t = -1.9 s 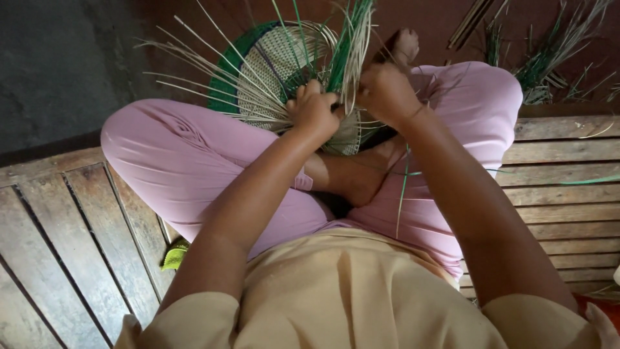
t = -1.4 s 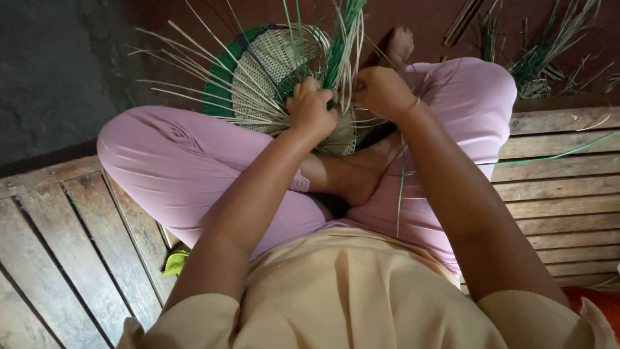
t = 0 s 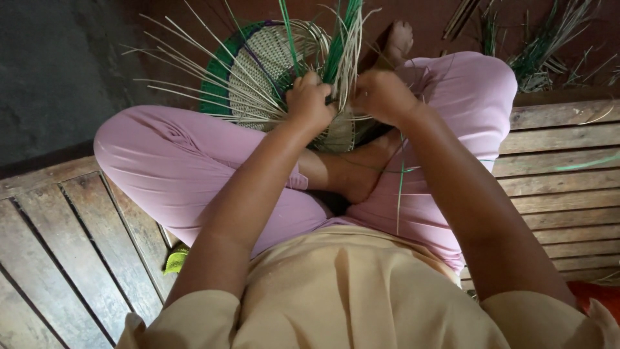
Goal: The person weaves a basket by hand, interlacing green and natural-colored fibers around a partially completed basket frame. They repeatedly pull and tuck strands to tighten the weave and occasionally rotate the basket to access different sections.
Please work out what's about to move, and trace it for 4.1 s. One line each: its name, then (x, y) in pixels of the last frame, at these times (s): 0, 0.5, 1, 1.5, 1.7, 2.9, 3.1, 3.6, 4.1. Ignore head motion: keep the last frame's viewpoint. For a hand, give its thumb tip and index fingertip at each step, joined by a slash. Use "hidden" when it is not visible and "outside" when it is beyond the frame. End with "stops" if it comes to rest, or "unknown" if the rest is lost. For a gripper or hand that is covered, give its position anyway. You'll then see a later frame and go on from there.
partly woven green and natural fiber basket: (281, 83) (283, 84) (283, 84) (280, 85) (281, 87) (284, 94) (279, 86) (278, 75) (290, 55)
left hand: (334, 106)/(328, 97) (335, 105)/(332, 104) (332, 104)/(336, 95) (341, 103)/(329, 98) (341, 76)/(336, 79) outside (407, 145)/(402, 98) (379, 184)/(381, 160) (357, 183)/(359, 177)
right hand: (347, 101)/(355, 95) (355, 90)/(363, 80) (350, 103)/(358, 95) (343, 74)/(336, 73) (345, 61)/(350, 39) (495, 25)/(482, 14) (501, 46)/(484, 26) (363, 84)/(352, 74) (372, 86)/(366, 76)

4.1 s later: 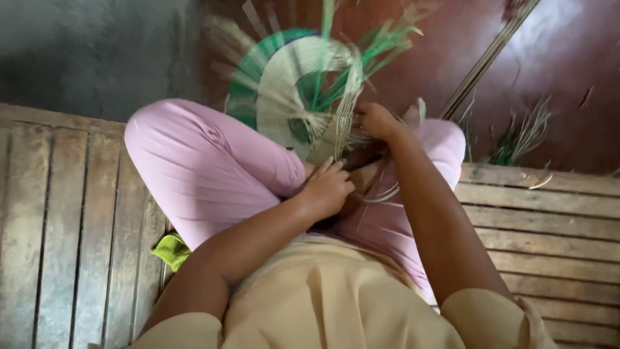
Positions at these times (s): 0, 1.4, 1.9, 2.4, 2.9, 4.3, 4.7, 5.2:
partly woven green and natural fiber basket: (295, 95) (393, 114) (418, 120) (415, 115) (417, 110) (391, 103) (390, 102) (395, 96)
left hand: (347, 193)/(349, 189) (434, 68)/(474, 51) (455, 53)/(454, 64) (439, 82)/(450, 51) (388, 100)/(402, 85) (413, 41)/(404, 54) (424, 51)/(410, 62) (414, 61)/(411, 66)
right hand: (357, 119)/(353, 115) (488, 56)/(481, 56) (497, 62)/(488, 55) (467, 79)/(472, 70) (473, 91)/(475, 66) (491, 106)/outside (458, 56)/(463, 27) (470, 77)/(460, 52)

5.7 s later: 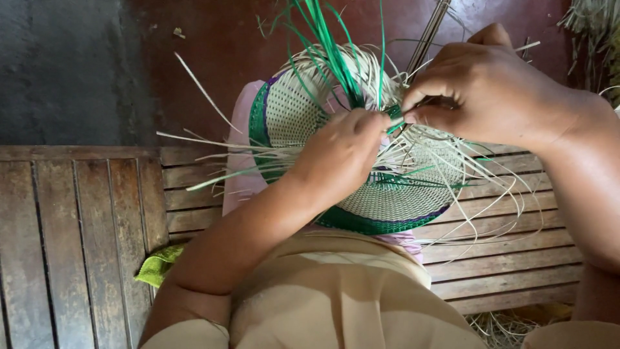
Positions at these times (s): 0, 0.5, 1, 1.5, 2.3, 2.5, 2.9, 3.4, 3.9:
partly woven green and natural fiber basket: (355, 142) (359, 139) (375, 143) (370, 153) (368, 156) (360, 152) (363, 157) stops
left hand: (380, 135)/(386, 125) (376, 142)/(393, 137) (395, 132)/(425, 79) (373, 134)/(390, 100) (367, 129)/(374, 86) (349, 124)/(369, 88) (354, 111)/(379, 99) (355, 105)/(378, 97) (365, 101)/(385, 94)
right hand: (413, 118)/(409, 115) (418, 91)/(410, 78) (510, 20)/(493, 15) (556, 119)/(527, 116) (385, 128)/(388, 110) (407, 103)/(400, 94) (445, 82)/(446, 82) (462, 56)/(460, 58) (494, 47)/(479, 51)

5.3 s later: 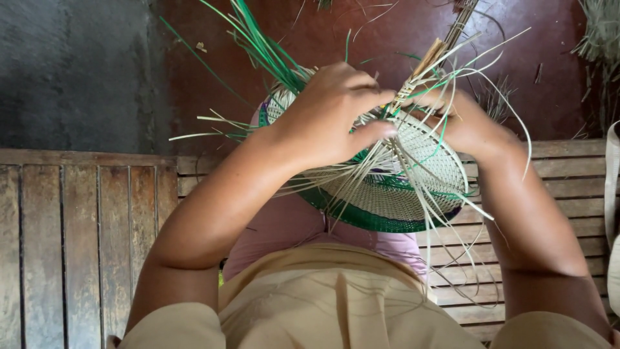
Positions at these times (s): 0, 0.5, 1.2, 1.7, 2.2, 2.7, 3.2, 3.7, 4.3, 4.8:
left hand: (395, 130)/(396, 97) (384, 131)/(396, 91) (380, 120)/(398, 92) (386, 127)/(397, 91) (382, 125)/(394, 99) (382, 127)/(390, 100) (379, 124)/(388, 102) (372, 127)/(397, 91) stops
right hand: (406, 119)/(393, 100) (409, 124)/(407, 114) (413, 128)/(403, 116) (423, 118)/(415, 103) (420, 112)/(416, 98) (432, 120)/(422, 106) (426, 137)/(409, 113) (429, 113)/(422, 102) (426, 131)/(412, 118) (424, 117)/(410, 103)

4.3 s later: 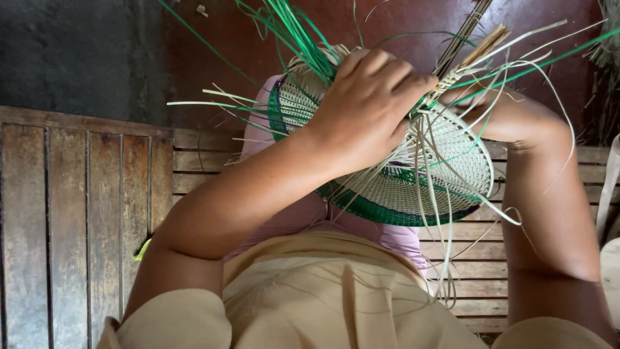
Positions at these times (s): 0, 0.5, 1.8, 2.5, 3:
left hand: (402, 118)/(430, 83) (402, 122)/(427, 84) (404, 114)/(426, 88) (416, 113)/(421, 94) (417, 153)/(426, 97)
right hand: (447, 128)/(434, 113) (448, 113)/(433, 96) (467, 101)/(462, 90) (440, 122)/(431, 105) (468, 125)/(455, 101)

